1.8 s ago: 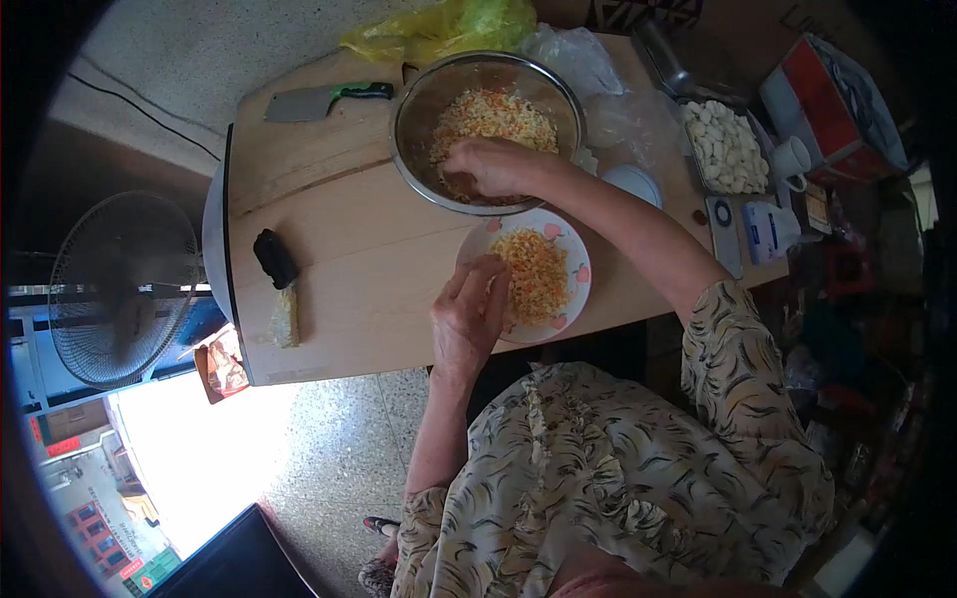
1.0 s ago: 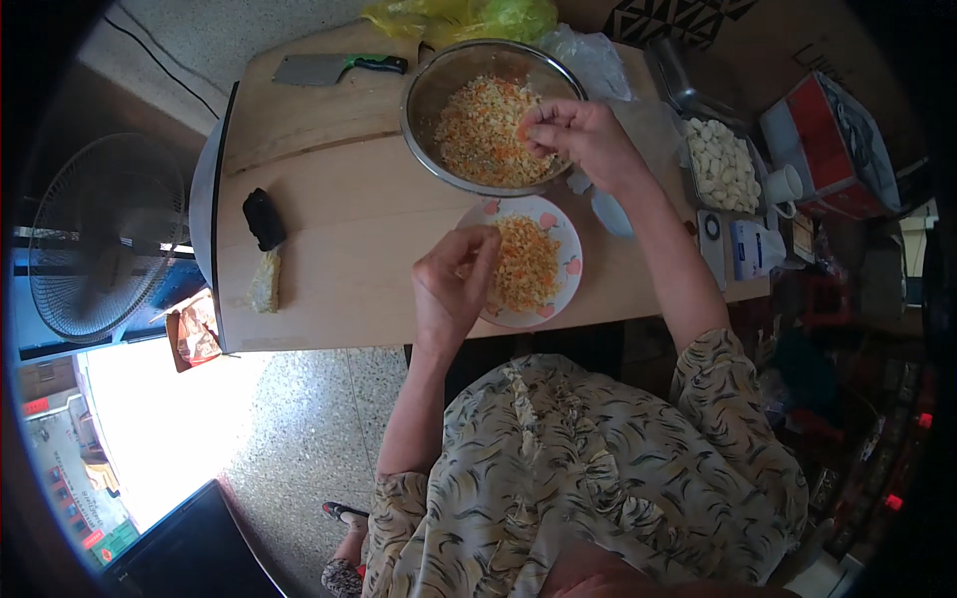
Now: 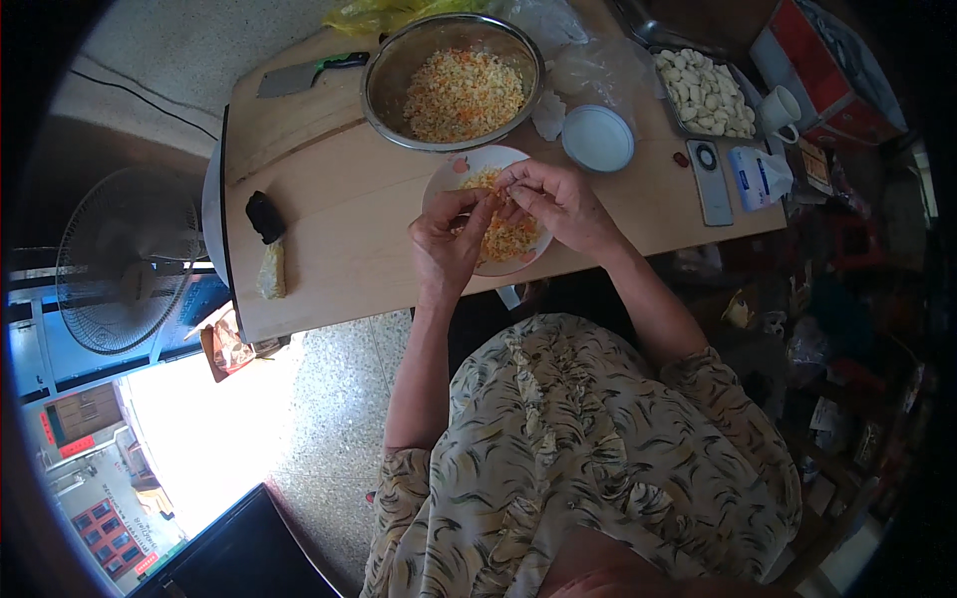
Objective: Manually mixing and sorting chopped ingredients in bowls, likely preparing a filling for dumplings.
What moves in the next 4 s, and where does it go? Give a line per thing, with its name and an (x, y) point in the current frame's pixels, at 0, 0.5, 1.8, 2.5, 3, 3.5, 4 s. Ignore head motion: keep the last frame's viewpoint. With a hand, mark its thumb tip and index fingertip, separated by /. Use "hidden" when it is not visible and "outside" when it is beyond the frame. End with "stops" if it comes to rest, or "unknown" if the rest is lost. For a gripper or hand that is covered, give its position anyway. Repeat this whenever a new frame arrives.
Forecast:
left hand: (487, 204)/(485, 195) (491, 208)/(489, 205) (492, 213)/(490, 202) (482, 223)/(482, 216) (465, 207)/(464, 173) (484, 209)/(484, 183) (492, 230)/(495, 208)
right hand: (510, 194)/(498, 191) (505, 197)/(506, 198) (507, 197)/(509, 205) (505, 211)/(503, 205) (470, 75)/(459, 55) (482, 74)/(473, 73) (497, 66)/(487, 63)

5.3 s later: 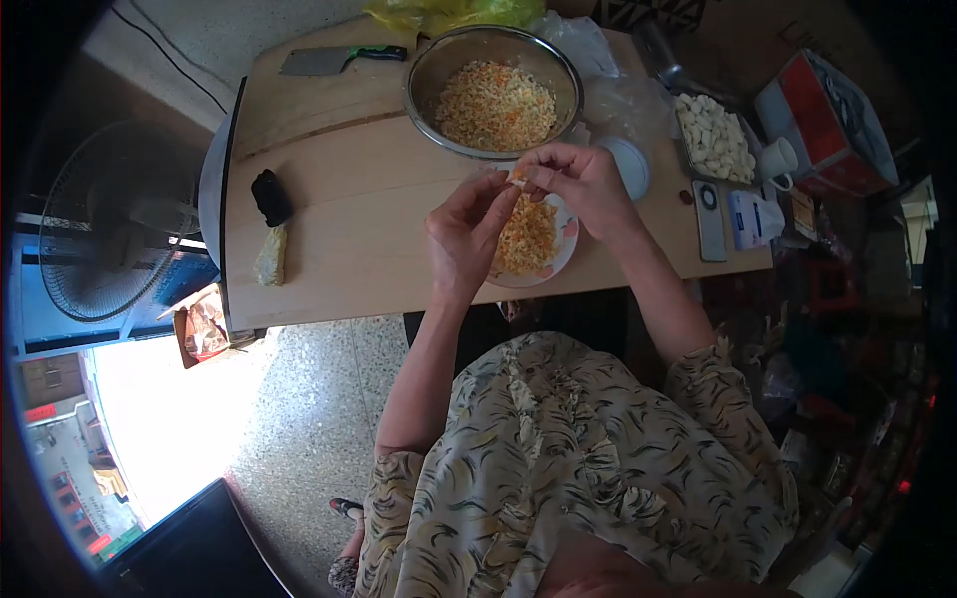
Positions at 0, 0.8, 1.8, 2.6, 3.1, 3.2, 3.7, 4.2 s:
small orange and white vegetable piece: (517, 175) (518, 220) (523, 222) (520, 233) (525, 219) (524, 220) (517, 232) (512, 223)
left hand: (504, 191)/(500, 179) (513, 228)/(515, 227) (505, 220)/(504, 216) (516, 233)/(514, 237) (516, 225)/(515, 222) (519, 229)/(517, 223) (510, 240)/(508, 237) (497, 228)/(497, 225)
right hand: (528, 170)/(519, 165) (530, 223)/(527, 213) (537, 223)/(537, 218) (531, 236)/(530, 235) (536, 212)/(529, 208) (536, 219)/(529, 216) (524, 233)/(523, 233) (519, 231)/(527, 229)

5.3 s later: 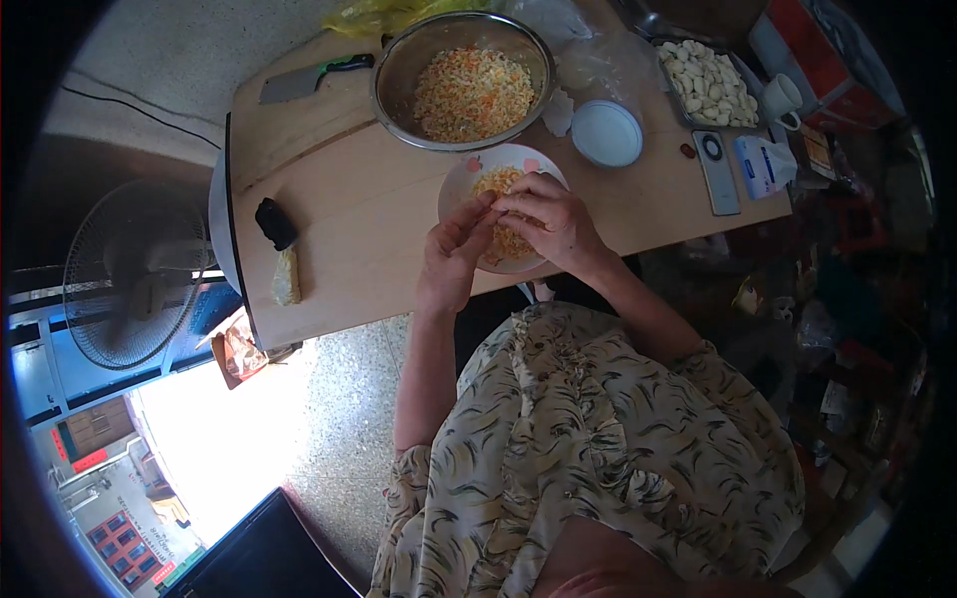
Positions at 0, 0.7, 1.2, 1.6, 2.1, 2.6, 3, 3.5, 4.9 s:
small orange and white vegetable piece: (493, 206) (502, 209) (510, 214) (511, 218) (505, 217) (511, 219) (513, 216) (515, 221) hidden
left hand: (489, 226)/(489, 193) (491, 225)/(489, 198) (496, 221)/(496, 220) (500, 228)/(499, 221) (501, 226)/(501, 219) (501, 224)/(500, 219) (505, 225)/(504, 221) (501, 232)/(492, 229) (486, 159)/(476, 143)
right hand: (507, 220)/(501, 202) (517, 224)/(518, 214) (527, 215)/(531, 209) (527, 224)/(529, 214) (523, 220)/(527, 214) (522, 227)/(527, 220) (524, 220)/(530, 213) (533, 224)/(533, 214) (491, 128)/(478, 113)

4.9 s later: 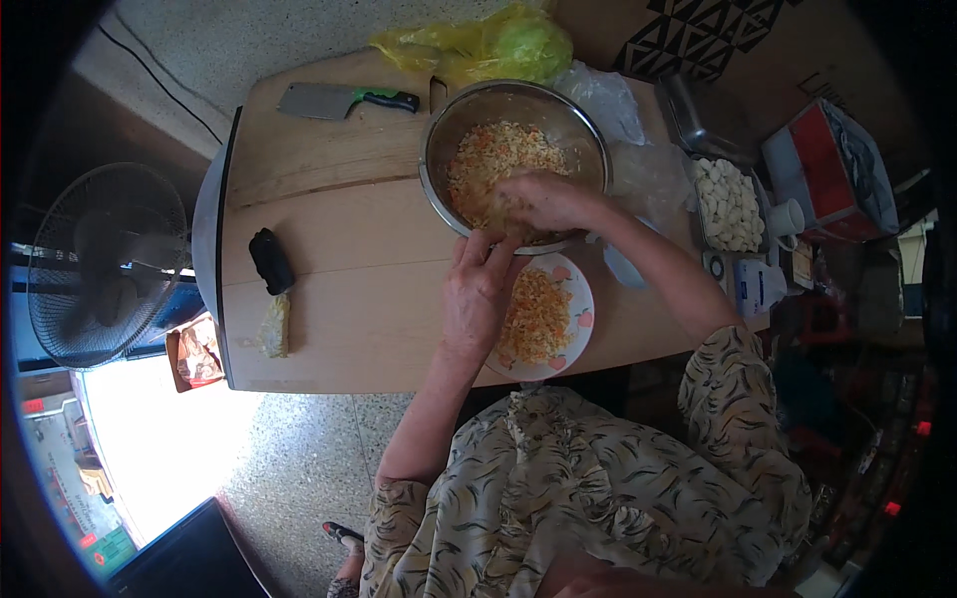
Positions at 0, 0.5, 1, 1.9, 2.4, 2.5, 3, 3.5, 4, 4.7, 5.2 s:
small orange carrot slice: hidden hidden hidden hidden hidden hidden hidden hidden hidden (525, 253) (527, 312)
left hand: (521, 261)/(516, 242) (518, 260)/(513, 242) (515, 257)/(510, 240) (519, 256)/(515, 238) (517, 257)/(512, 241) (522, 256)/(517, 239) (515, 257)/(513, 239) (518, 285)/(527, 257) (520, 335)/(527, 313) (498, 311)/(498, 285) (519, 325)/(514, 304)
right hand: (520, 214)/(509, 192) (452, 203)/(446, 197) (548, 210)/(524, 211) (506, 134)/(499, 111) (521, 233)/(505, 228) (526, 182)/(516, 175) (535, 134)/(529, 129) (514, 138)/(500, 130) (520, 176)/(513, 173) (534, 258)/(523, 244) (538, 316)/(524, 301)

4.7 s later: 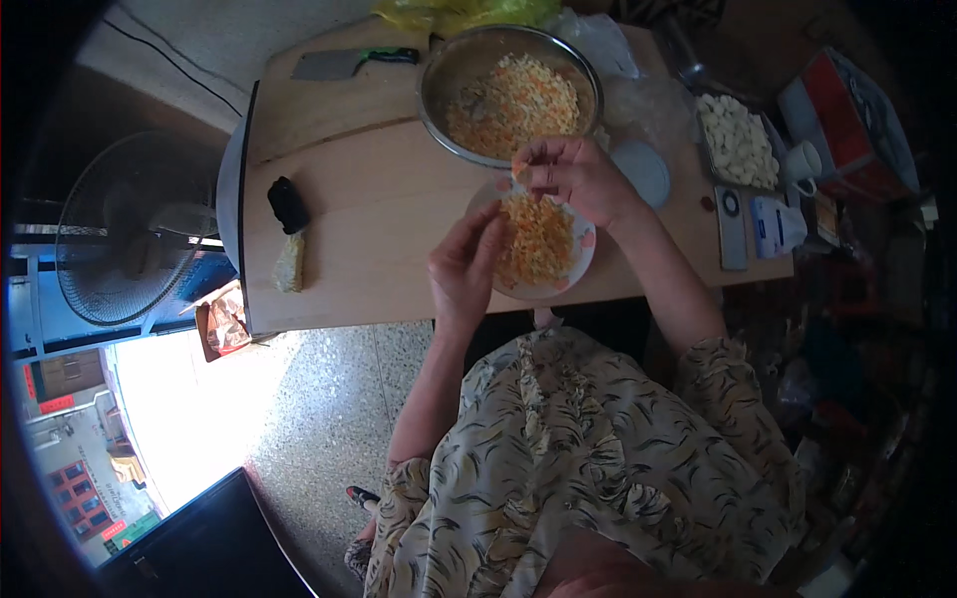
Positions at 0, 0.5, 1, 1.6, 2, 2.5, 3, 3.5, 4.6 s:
small orange carrot slice: (519, 169) (527, 231) (532, 237) (530, 235) (532, 231) (533, 234) (534, 224) (534, 230) (532, 196)
left hand: (495, 226)/(497, 204) (519, 243)/(515, 224) (527, 248)/(525, 234) (522, 241)/(524, 237) (529, 237)/(530, 229) (524, 235)/(526, 232) (520, 231)/(524, 223) (524, 234)/(527, 228) (523, 197)/(524, 197)
right hand: (528, 172)/(516, 161) (538, 235)/(525, 222) (545, 241)/(537, 229) (543, 241)/(539, 234) (548, 235)/(546, 228) (543, 237)/(541, 231) (550, 223)/(543, 218) (543, 234)/(539, 228) (538, 202)/(530, 195)

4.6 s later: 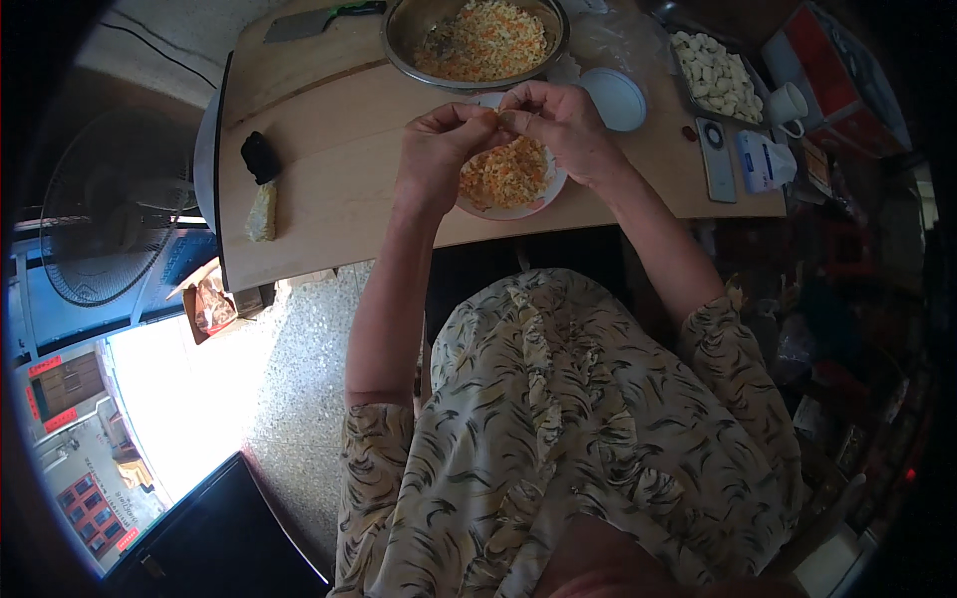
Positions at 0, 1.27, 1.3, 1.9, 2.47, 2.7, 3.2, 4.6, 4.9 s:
small orange carrot slice: (498, 114) (501, 146) (501, 146) hidden hidden hidden hidden hidden hidden
left hand: (487, 113)/(490, 117) (499, 160)/(492, 149) (499, 160)/(491, 149) (471, 155)/(467, 150) (482, 167)/(486, 158) (485, 178)/(496, 168) (477, 105)/(470, 85) stops
right hand: (504, 119)/(496, 114) (499, 148)/(499, 146) (499, 147)/(498, 145) (512, 139)/(501, 133) (515, 147)/(510, 139) (520, 169)/(501, 149) (512, 71)/(523, 44) (467, 30)/(447, 18) (485, 92)/(461, 85)

